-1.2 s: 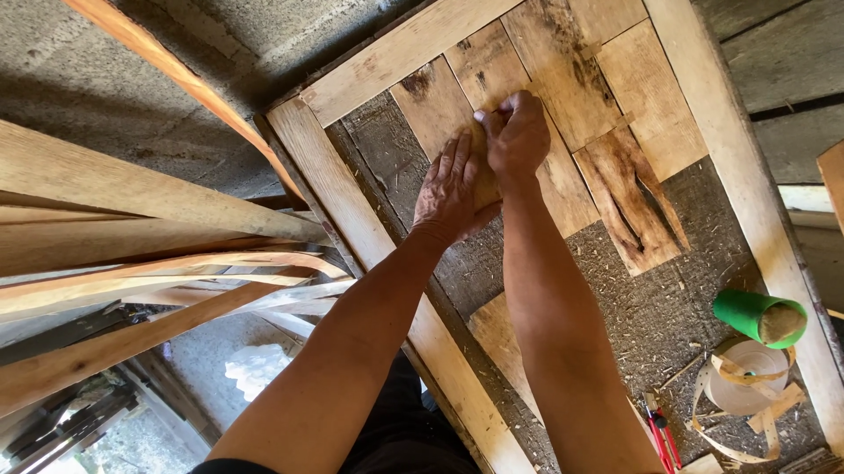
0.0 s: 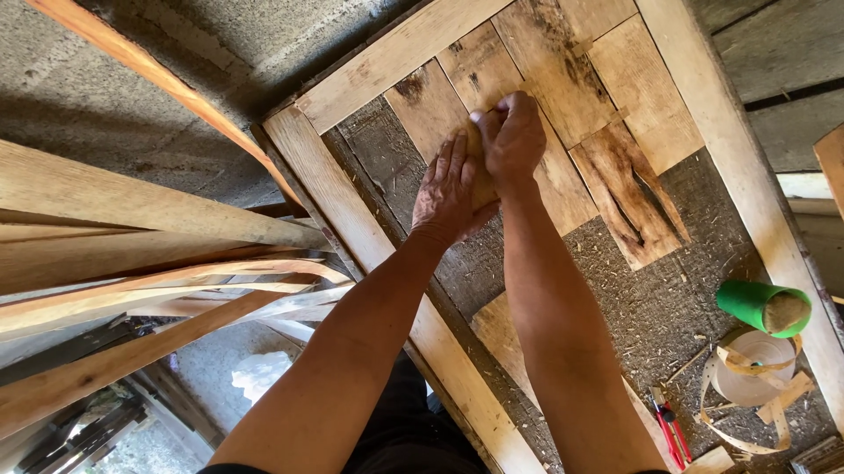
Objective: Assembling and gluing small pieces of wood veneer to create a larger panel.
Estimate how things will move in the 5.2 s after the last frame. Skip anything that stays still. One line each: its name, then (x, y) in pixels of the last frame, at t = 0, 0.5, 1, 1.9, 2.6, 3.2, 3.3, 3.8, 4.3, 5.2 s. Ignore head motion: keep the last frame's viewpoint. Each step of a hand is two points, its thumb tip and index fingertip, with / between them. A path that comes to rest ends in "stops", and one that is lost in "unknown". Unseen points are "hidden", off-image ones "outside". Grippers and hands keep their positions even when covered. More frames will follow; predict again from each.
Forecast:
left hand: (497, 202)/(470, 146) (500, 199)/(469, 137) (500, 199)/(470, 146) (497, 204)/(462, 146) (525, 218)/(493, 143) (519, 307)/(505, 247) (522, 362)/(515, 302) outside/(550, 471) outside/(549, 462) outside/(565, 459)
right hand: (479, 104)/(503, 106) (460, 116)/(499, 110) (488, 102)/(507, 107) (524, 118)/(528, 126) (503, 449)/(510, 442) outside outside outside outside outside

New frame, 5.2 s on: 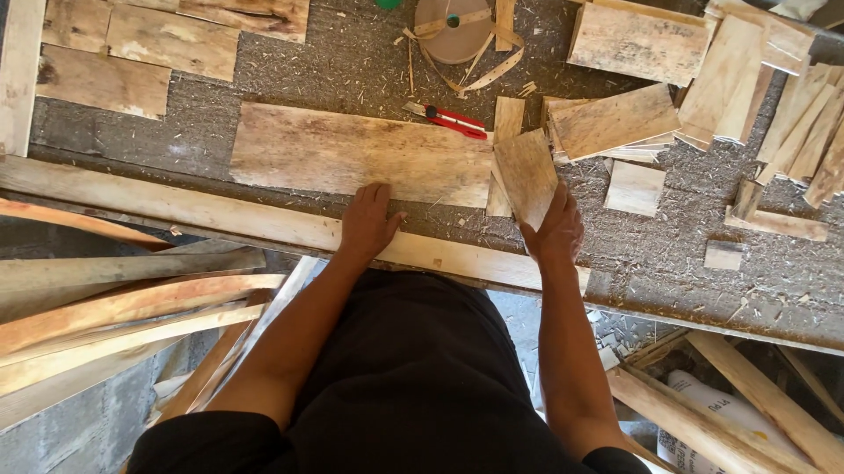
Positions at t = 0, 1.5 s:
rectangular grey-brown veneer piece: (527, 178) (533, 195)
small pale square veneer piece: (634, 188) (640, 126)
left hand: (404, 215)/(388, 185) (374, 223)/(368, 216)
right hand: (514, 229)/(567, 181) (630, 147)/(620, 153)

